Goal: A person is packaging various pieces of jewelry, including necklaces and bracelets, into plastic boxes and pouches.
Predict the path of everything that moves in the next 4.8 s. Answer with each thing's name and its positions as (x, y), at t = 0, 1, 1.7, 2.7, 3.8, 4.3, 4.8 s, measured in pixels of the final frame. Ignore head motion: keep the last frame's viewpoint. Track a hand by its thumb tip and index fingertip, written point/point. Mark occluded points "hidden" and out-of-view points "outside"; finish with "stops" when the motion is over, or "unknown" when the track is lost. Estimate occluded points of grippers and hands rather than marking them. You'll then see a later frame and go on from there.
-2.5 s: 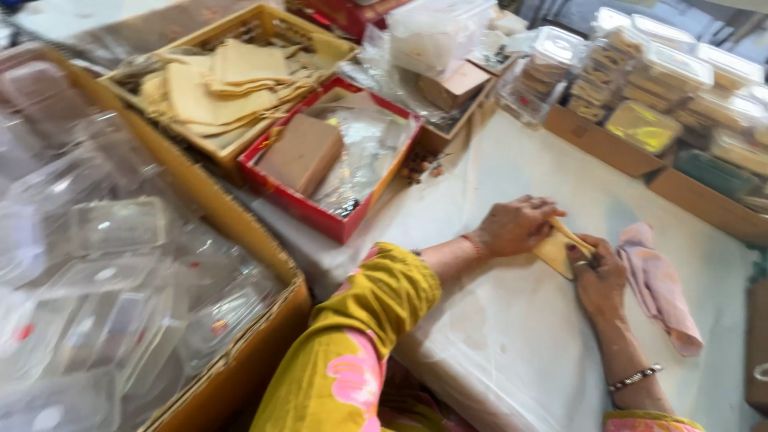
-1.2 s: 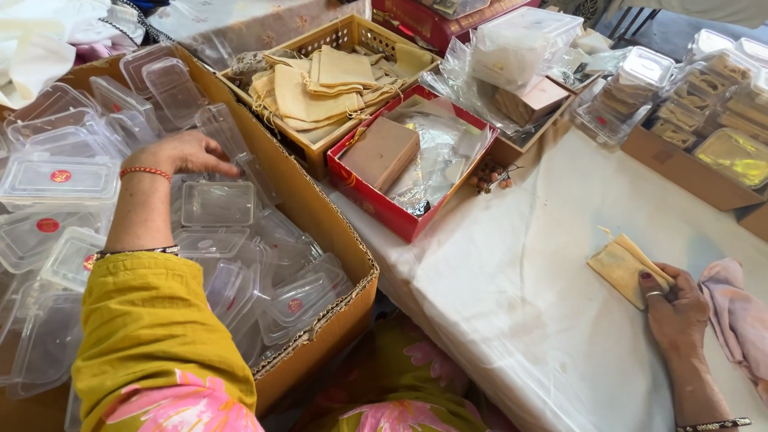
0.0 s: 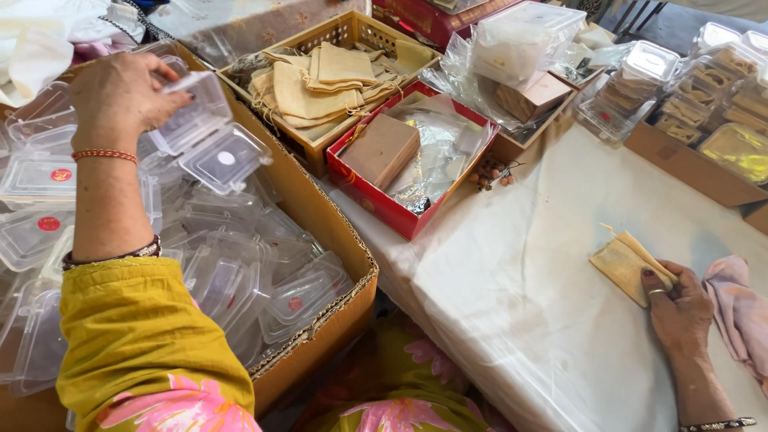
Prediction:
small clear plastic box: hidden hidden hidden hidden (211, 119) (185, 76) (603, 156)
clear hinged plastic box: (210, 134) (198, 155) (214, 152) (174, 135) (161, 155) hidden hidden
left hand: (190, 101)/(172, 86) (255, 209)/(252, 198) (247, 201)/(242, 191) (241, 162)/(241, 151) (242, 137)/(223, 113) (200, 103)/(182, 80) (562, 174)/(622, 148)

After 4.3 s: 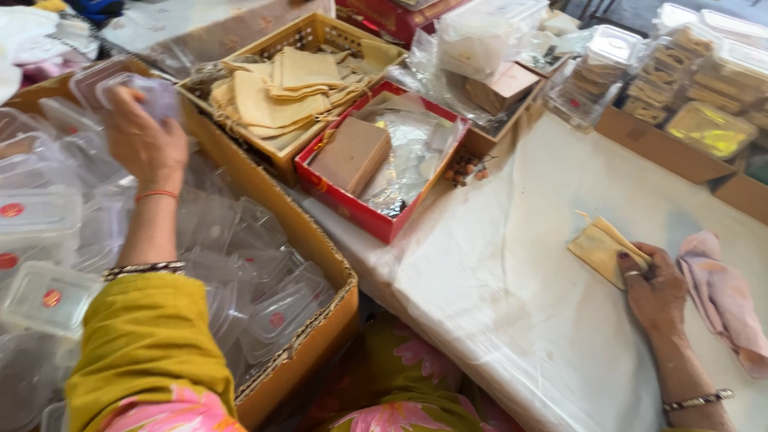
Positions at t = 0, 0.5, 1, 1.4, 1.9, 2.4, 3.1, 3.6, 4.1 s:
beige drawstring pouch: (605, 251) (609, 251) (698, 264) (691, 264) (682, 271) (681, 271) (601, 288) (615, 293) (625, 295)
small clear plastic box: (142, 97) (548, 142) (610, 229) (638, 268) (622, 264) (618, 263) (608, 281) (623, 284) (631, 293)
left hand: (160, 123)/(139, 102) (513, 163)/(562, 133) (635, 280)/(681, 276) (614, 288)/(639, 240) (616, 268)/(631, 236) (622, 237)/(616, 234) (619, 261)/(623, 254) (614, 275)/(618, 259) (624, 308)/(648, 285)
right hand: (624, 258)/(632, 249) (626, 260)/(633, 251) (716, 271)/(723, 270) (708, 272)/(715, 270) (696, 279)/(699, 275) (717, 284)/(724, 279) (620, 284)/(628, 270) (664, 276)/(671, 282) (707, 290)/(674, 287)

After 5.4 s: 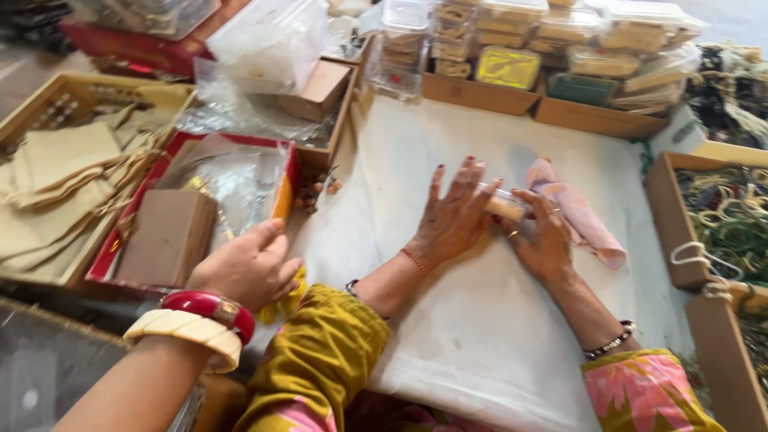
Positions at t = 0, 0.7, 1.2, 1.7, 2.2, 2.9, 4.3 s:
yellow beaded jewelry bunch: (286, 300) (286, 300) (286, 300) (295, 289) (303, 279) (306, 272) (237, 261)
left hand: (488, 214)/(496, 179) (479, 209)/(495, 184) (483, 247)/(486, 202) (331, 288)/(325, 264) (348, 300)/(333, 266) (346, 274)/(322, 253) (177, 228)/(200, 233)

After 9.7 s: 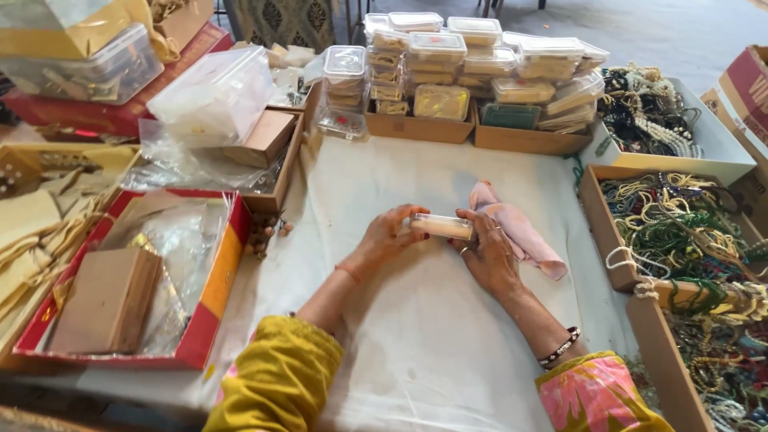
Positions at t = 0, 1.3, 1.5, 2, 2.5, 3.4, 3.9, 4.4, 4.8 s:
beige drawstring pouch: (440, 227) (440, 231) (442, 230) (439, 229) (437, 218) (460, 230) (447, 234) (447, 243) (449, 235)
small clear plastic box: (440, 226) (440, 229) (442, 227) (439, 226) (437, 216) (457, 232) (447, 234) (447, 243) (449, 235)
pink wiping cloth: (520, 230) (520, 230) (520, 230) (520, 230) (520, 230) (404, 226) (465, 202) (456, 210) (467, 194)
left hand: (427, 237)/(426, 213) (428, 229)/(430, 211) (428, 229)/(430, 211) (427, 235)/(421, 201) (400, 198)/(401, 189) (440, 250)/(435, 219) (436, 254)/(434, 210) (439, 260)/(427, 196) (433, 248)/(420, 194)
right hand: (458, 246)/(460, 213) (455, 240)/(458, 212) (455, 238)/(460, 209) (455, 241)/(468, 209) (455, 235)/(459, 218) (427, 252)/(422, 222) (487, 214)/(489, 196) (465, 221)/(460, 206) (483, 214)/(481, 203)

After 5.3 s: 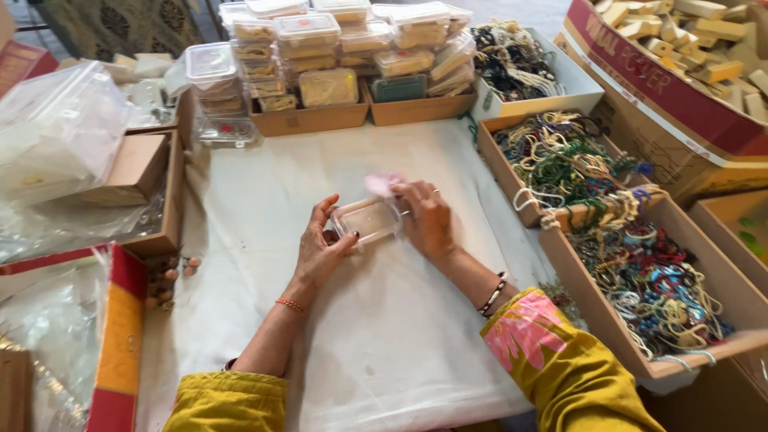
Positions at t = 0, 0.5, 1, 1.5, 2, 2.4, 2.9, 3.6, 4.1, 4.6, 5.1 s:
small clear plastic box: (367, 221) (362, 226) (352, 227) (374, 224) (356, 236) (355, 232) (342, 235) (346, 231) (349, 235) (368, 217) (353, 245)
pink wiping cloth: (386, 187) (354, 203) (358, 212) (395, 200) (362, 214) (378, 220) (378, 220) (378, 220) (378, 220) (395, 210) (344, 219)
left hand: (357, 236)/(336, 196) (360, 236)/(339, 192) (362, 242)/(342, 188) (357, 238)/(335, 190) (350, 227)/(354, 208) (349, 225)/(352, 210) (336, 228)/(339, 212) (341, 223)/(343, 208) (342, 224)/(342, 205) (349, 224)/(319, 187) (360, 242)/(323, 188)
right hand: (403, 204)/(395, 194) (376, 210)/(372, 200) (369, 226)/(365, 206) (393, 189)/(394, 188) (366, 217)/(358, 206) (548, 161)/(541, 146) (751, 266)/outside outside (424, 187)/(425, 155) (397, 194)/(399, 179) (345, 223)/(342, 213)

